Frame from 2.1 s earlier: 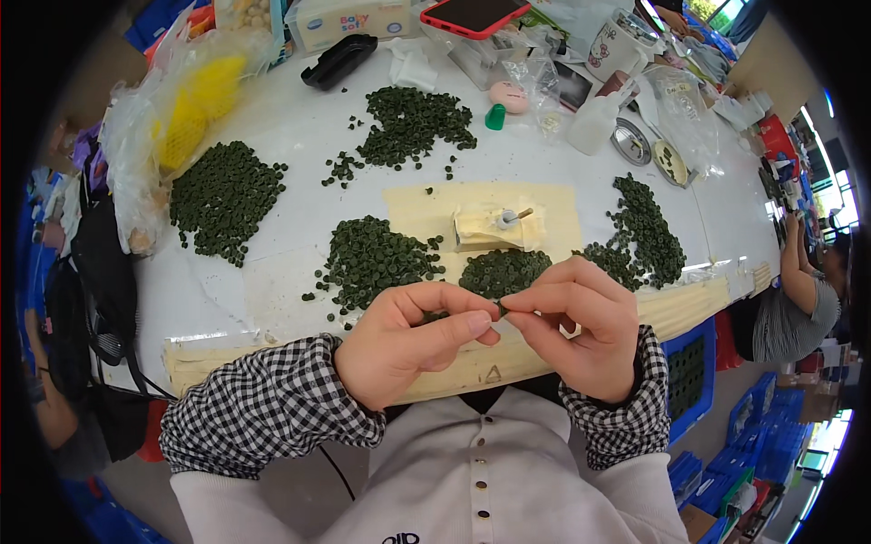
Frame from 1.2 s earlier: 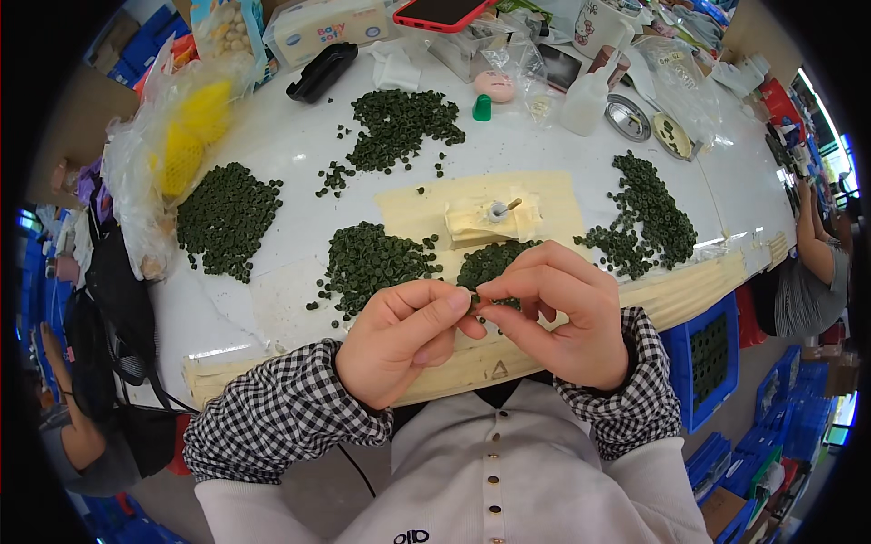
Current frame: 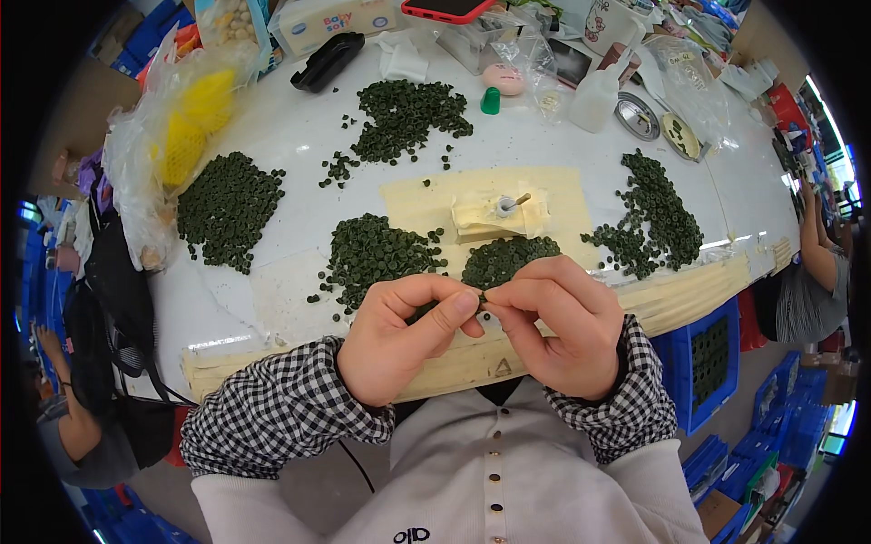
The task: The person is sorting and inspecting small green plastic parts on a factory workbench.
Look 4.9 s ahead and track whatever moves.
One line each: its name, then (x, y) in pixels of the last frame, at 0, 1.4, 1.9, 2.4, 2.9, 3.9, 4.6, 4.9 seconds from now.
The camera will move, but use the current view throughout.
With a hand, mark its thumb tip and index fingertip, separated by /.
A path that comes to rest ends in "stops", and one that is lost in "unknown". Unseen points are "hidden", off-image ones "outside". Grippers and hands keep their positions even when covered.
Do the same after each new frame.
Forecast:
small dark green plastic cap: (482, 298) (483, 301) (483, 306) (482, 296) (476, 272) (502, 302) (489, 303) (488, 306)
handful of dark green plastic caps: (419, 313) (419, 317) (422, 318) (421, 313) (459, 373) (429, 311) stops
left hand: (463, 297)/(478, 314) (465, 302)/(478, 317) (467, 308)/(479, 318) (462, 298)/(477, 311) (505, 403)/(508, 406) (471, 313)/(490, 295) (471, 313)/(480, 295) (473, 319)/(475, 301)
right hand: (506, 306)/(508, 294) (508, 312)/(504, 295) (511, 333)/(503, 302) (503, 303)/(506, 289) (494, 284)/(500, 271) (516, 297)/(513, 297) (499, 299)/(503, 297) (497, 300)/(503, 297)

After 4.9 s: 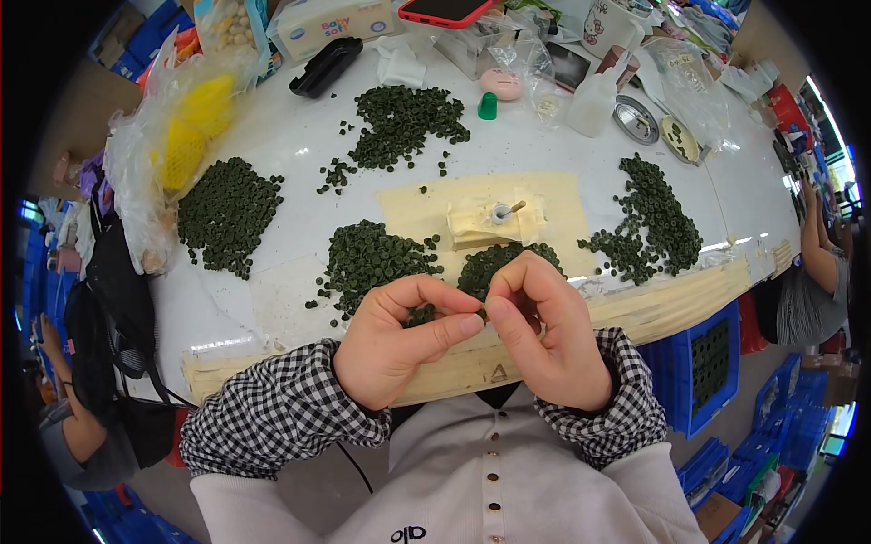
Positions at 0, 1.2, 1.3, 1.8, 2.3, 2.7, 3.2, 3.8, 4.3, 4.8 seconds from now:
small dark green plastic cap: (483, 313) (481, 301) (482, 301) (478, 303) (478, 304) (482, 310) (483, 309) (442, 271) hidden hidden
handful of dark green plastic caps: (421, 316) (413, 312) (414, 311) (412, 314) (413, 314) (418, 319) (417, 323) (421, 334) (425, 344) hidden
left hand: (468, 325)/(470, 307) (461, 315)/(472, 295) (461, 317)/(469, 295) (458, 319)/(466, 304) (461, 308)/(472, 292) (467, 312)/(480, 312) (468, 317)/(478, 311) (422, 273)/(438, 278) (443, 302)/(465, 297) (469, 312)/(498, 334)
right hand: (493, 307)/(498, 303) (493, 303)/(498, 300) (491, 305)/(495, 302) (486, 305)/(496, 297) (494, 308)/(496, 299) (502, 313)/(499, 305) (501, 313)/(494, 301) (517, 290)/(519, 279) (513, 304)/(521, 298) (517, 300)/(525, 292)

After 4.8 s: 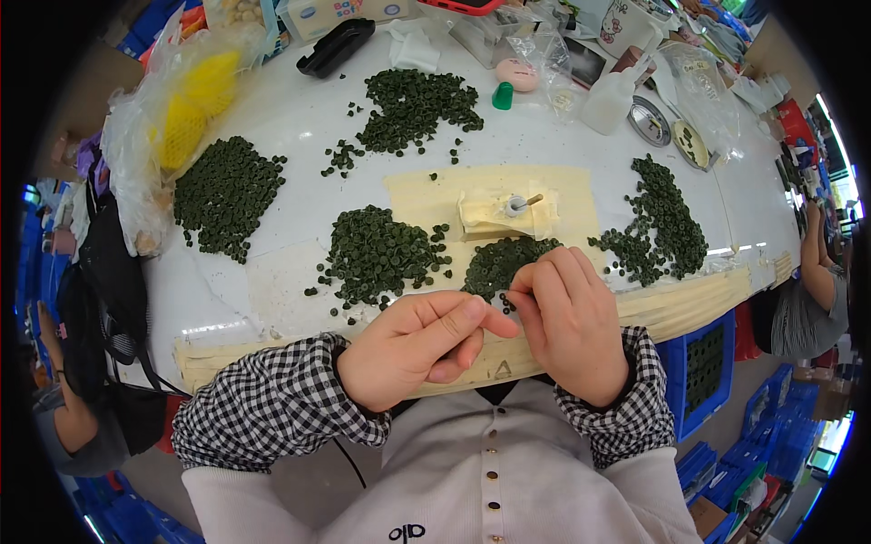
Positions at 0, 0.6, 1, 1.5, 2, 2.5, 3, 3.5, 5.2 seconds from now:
small dark green plastic cap: (509, 295) (525, 283) (506, 305) (499, 306) (491, 313) (486, 311) (494, 329) (500, 333) (495, 324)
handful of dark green plastic caps: hidden hidden hidden (429, 310) (429, 313) (423, 310) (434, 321) (435, 327) (427, 329)
left hand: (477, 306)/(505, 330) (475, 301)/(500, 304) (464, 298)/(491, 293) (470, 318)/(482, 297) (477, 328)/(481, 308) (474, 322)/(476, 304) (481, 343)/(484, 322) (485, 337)/(497, 335) (480, 334)/(485, 327)
right hand: (525, 296)/(533, 287) (541, 290)/(537, 271) (525, 313)/(523, 299) (518, 313)/(515, 301) (511, 317)/(511, 304) (510, 325)/(508, 307) (512, 335)/(513, 322) (510, 335)/(515, 320) (511, 327)/(505, 313)

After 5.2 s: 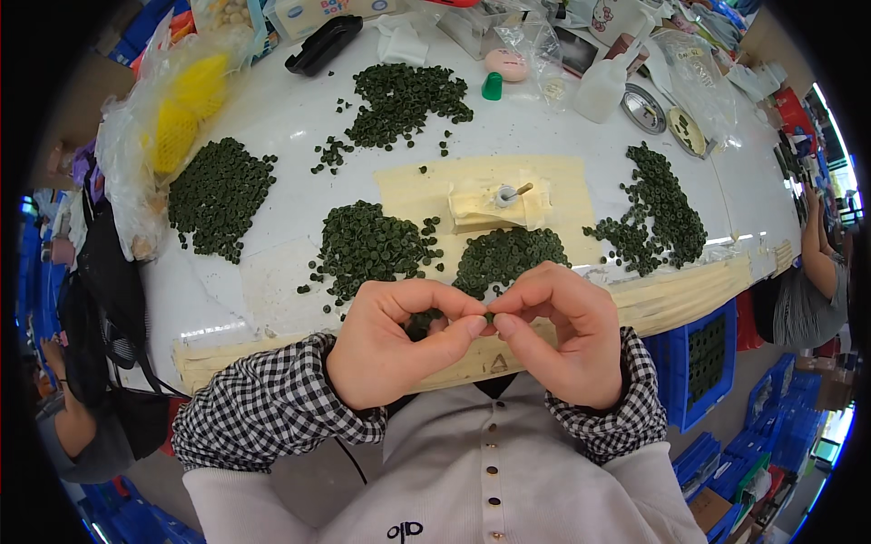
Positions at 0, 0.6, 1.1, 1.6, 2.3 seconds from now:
handful of dark green plastic caps: (421, 324) (419, 324) (425, 310) (423, 340) (429, 344)
left hand: (473, 327)/(480, 321) (469, 329)/(474, 325) (468, 311)/(482, 305) (446, 296)/(473, 290) (462, 293)/(496, 301)
right hand: (505, 320)/(499, 306) (502, 322)/(497, 309) (508, 305)/(501, 294) (538, 282)/(542, 273) (535, 290)/(542, 283)

